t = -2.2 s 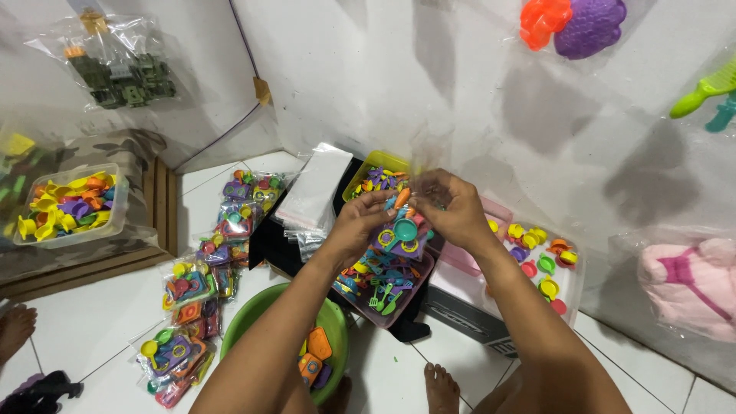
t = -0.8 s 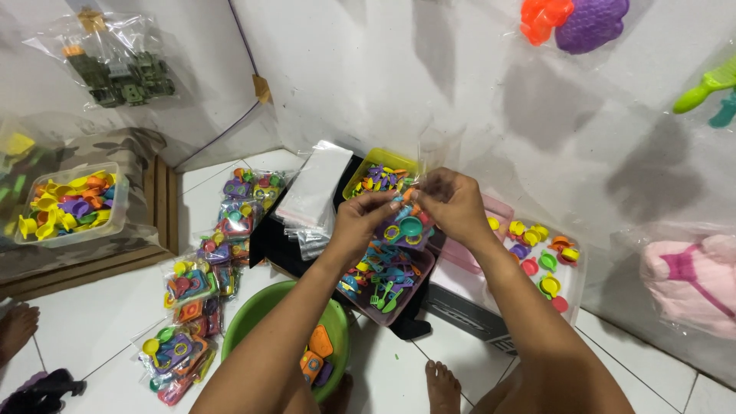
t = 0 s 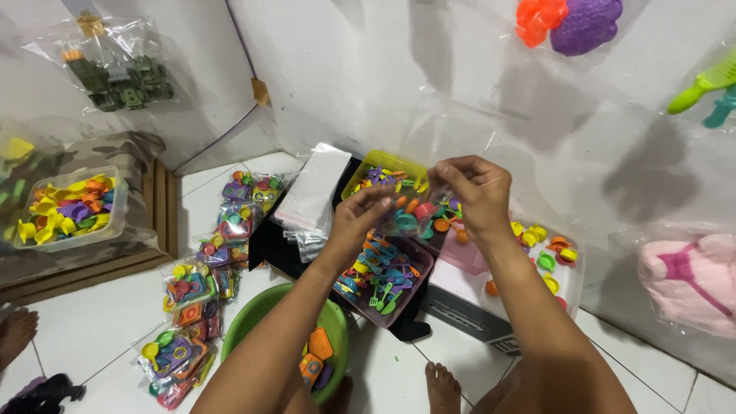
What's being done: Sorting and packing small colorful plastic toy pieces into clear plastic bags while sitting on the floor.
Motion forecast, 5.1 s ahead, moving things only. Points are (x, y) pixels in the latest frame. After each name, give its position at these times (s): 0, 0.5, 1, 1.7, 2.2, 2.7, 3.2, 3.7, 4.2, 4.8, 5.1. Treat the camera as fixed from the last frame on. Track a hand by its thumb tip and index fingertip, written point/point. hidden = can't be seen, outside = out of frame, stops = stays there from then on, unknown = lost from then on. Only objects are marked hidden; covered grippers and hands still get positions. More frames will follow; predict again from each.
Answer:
clear plastic bag of toy kitchen pieces: (416, 195) (397, 201) (374, 194) (361, 196) (363, 196) (355, 191) (355, 193) (353, 192) (366, 216) (407, 231) (410, 225)
green toy cutlery set: (384, 301) (384, 301) (384, 301) (384, 301) (384, 301) (384, 301) (384, 301) (371, 278) (466, 172) (472, 175) (462, 183)
left hand: (390, 202)/(392, 190) (376, 189)/(377, 178) (344, 181)/(345, 172) (333, 181)/(335, 172) (337, 181)/(340, 174) (327, 178)/(331, 173) (329, 177)/(331, 171) (326, 177)/(329, 171) (353, 198)/(353, 191) (393, 218)/(394, 211) (395, 214)/(396, 207)
right hand: (436, 164)/(439, 166) (414, 189)/(418, 184) (413, 247)/(410, 242) (404, 274)/(397, 269) (388, 291)/(386, 289) (394, 293)/(387, 286) (395, 299)/(389, 287) (388, 278)/(383, 275) (491, 169)/(497, 160) (495, 155)/(500, 150) (479, 165)/(483, 158)

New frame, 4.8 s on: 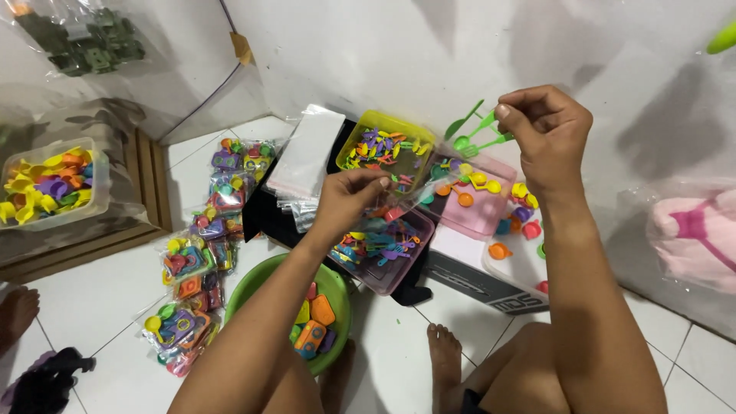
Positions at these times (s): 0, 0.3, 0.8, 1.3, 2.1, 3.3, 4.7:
green toy cutlery set: (474, 131) (462, 140) (462, 143) (464, 135) (436, 162) (412, 195) (412, 197)
left hand: (387, 182)/(388, 174) (389, 178)/(390, 170) (389, 176)/(389, 169) (390, 177)/(390, 169) (387, 172)/(390, 165) (412, 216)/(408, 194) (406, 230)/(395, 218)
right hand: (500, 107)/(506, 100) (482, 119)/(486, 110) (481, 120)/(487, 111) (490, 111)/(496, 102) (451, 140)/(451, 130) (435, 145)/(440, 133) (475, 129)/(503, 82)

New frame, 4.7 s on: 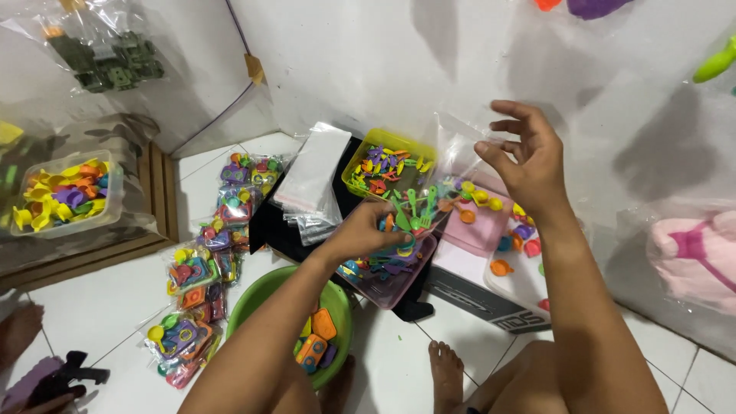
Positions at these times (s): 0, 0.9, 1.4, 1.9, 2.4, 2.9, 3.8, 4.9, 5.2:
clear plastic bag of toy kitchen pieces: (419, 209) (408, 197) (406, 194) (406, 187) (401, 186) (410, 186) (413, 189) (417, 195) (416, 196)
green toy cutlery set: (414, 210) (404, 183) (403, 182) (400, 170) (397, 169) (413, 166) (420, 170) (420, 181) (421, 179)
left hand: (408, 243)/(397, 231) (405, 207)/(401, 205) (399, 207)/(398, 209) (400, 191)/(390, 184) (391, 190)/(386, 187) (418, 213)/(394, 175) (415, 221)/(405, 192) (414, 229)/(410, 205) (417, 230)/(406, 196)
right hand: (474, 147)/(500, 103) (418, 193)/(425, 181) (412, 196)/(421, 185) (409, 182)/(420, 171) (411, 181)/(416, 167) (416, 182)/(421, 170) (408, 182)/(423, 174) (412, 191)/(414, 175) (410, 185)/(415, 171)

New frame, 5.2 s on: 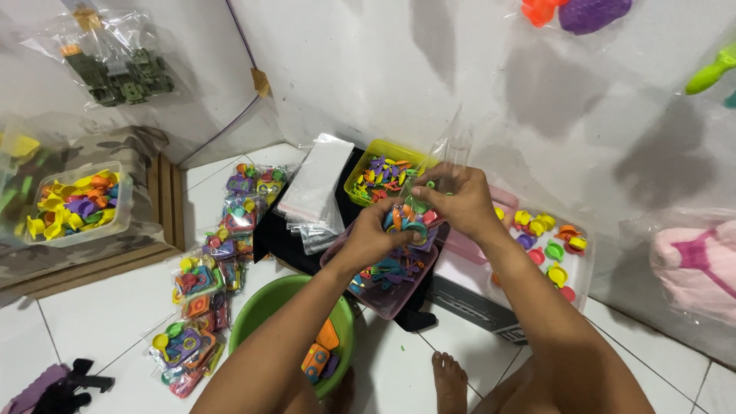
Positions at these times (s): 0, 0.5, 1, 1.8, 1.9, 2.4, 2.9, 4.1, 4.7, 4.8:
clear plastic bag of toy kitchen pieces: (419, 207) (416, 205) (414, 208) (417, 210) (417, 210) (414, 210) (413, 202) (424, 199) (437, 191) (432, 195)
left hand: (419, 240)/(409, 207) (421, 236)/(409, 205) (414, 237)/(405, 215) (421, 239)/(412, 214) (421, 242)/(412, 209) (417, 235)/(407, 209) (417, 231)/(407, 206) (424, 233)/(412, 201) (431, 234)/(424, 207) (428, 231)/(423, 208)
right hand: (412, 197)/(417, 183) (409, 191)/(416, 179) (416, 202)/(418, 179) (405, 201)/(410, 188) (405, 202)/(411, 185) (422, 202)/(420, 187) (420, 180)/(429, 163) (453, 150)/(458, 149) (447, 182)/(458, 157) (455, 182)/(459, 173)

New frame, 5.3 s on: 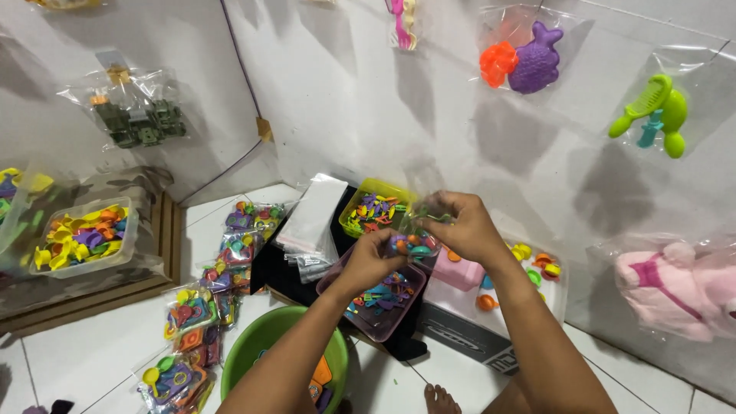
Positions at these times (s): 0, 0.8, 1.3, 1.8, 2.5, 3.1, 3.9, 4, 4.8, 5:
clear plastic bag of toy kitchen pieces: (415, 230) (449, 230) (446, 259) (429, 263) (411, 260) (411, 261) (415, 270) (424, 277) (430, 293) (431, 289)
green toy cutlery set: (419, 217) (449, 223) (440, 249) (422, 251) (409, 245) (406, 247) (411, 256) (422, 266) (425, 284) (434, 269)
left hand: (412, 265)/(409, 246) (438, 269)/(431, 244) (444, 293)/(434, 269) (431, 301)/(422, 279) (410, 293)/(410, 286) (386, 277)/(391, 275) (422, 307)/(401, 272) (431, 318)/(411, 278) (431, 331)/(419, 302) (427, 329)/(415, 302)
right hand: (421, 226)/(420, 212) (446, 191)/(455, 187) (455, 243)/(457, 221) (444, 305)/(455, 263) (425, 294)/(438, 252) (414, 305)/(423, 254) (421, 293)/(432, 252) (436, 274)/(442, 251) (435, 291)/(435, 267) (448, 287)/(457, 279)

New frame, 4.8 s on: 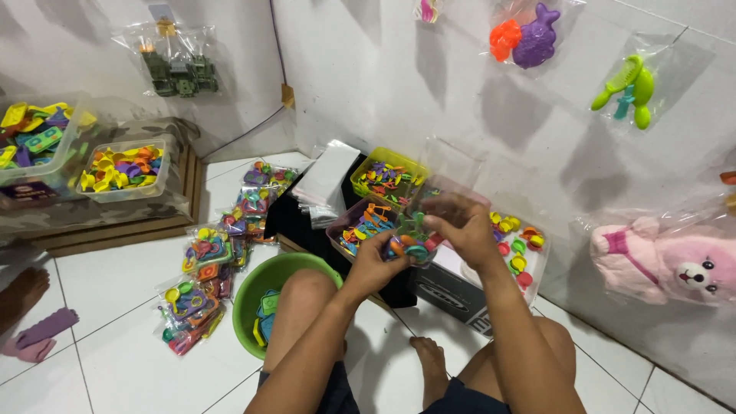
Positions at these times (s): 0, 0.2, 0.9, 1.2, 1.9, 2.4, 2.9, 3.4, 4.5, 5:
clear plastic bag of toy kitchen pieces: (417, 230) (418, 228) (416, 235) (415, 235) (419, 234) (420, 234) (422, 232) (419, 231) (427, 171) (425, 173)
green toy cutlery set: (414, 222) (423, 211) (418, 219) (416, 220) (417, 220) (418, 219) (421, 217) (417, 215) (427, 160) (422, 160)
left hand: (415, 264)/(408, 241) (412, 263)/(405, 242) (412, 262)/(404, 235) (412, 265)/(404, 236) (418, 261)/(407, 234) (416, 260)/(410, 235) (415, 256)/(408, 235) (412, 252)/(405, 233) (425, 183)/(419, 163) (426, 183)/(421, 153)
right hand: (421, 224)/(424, 205) (433, 223)/(441, 216) (433, 225)/(436, 229) (433, 229)/(434, 230) (431, 212)/(440, 222) (437, 210)/(440, 207) (437, 207)/(439, 206) (434, 213)/(445, 216) (451, 150)/(460, 139) (444, 162)/(447, 154)

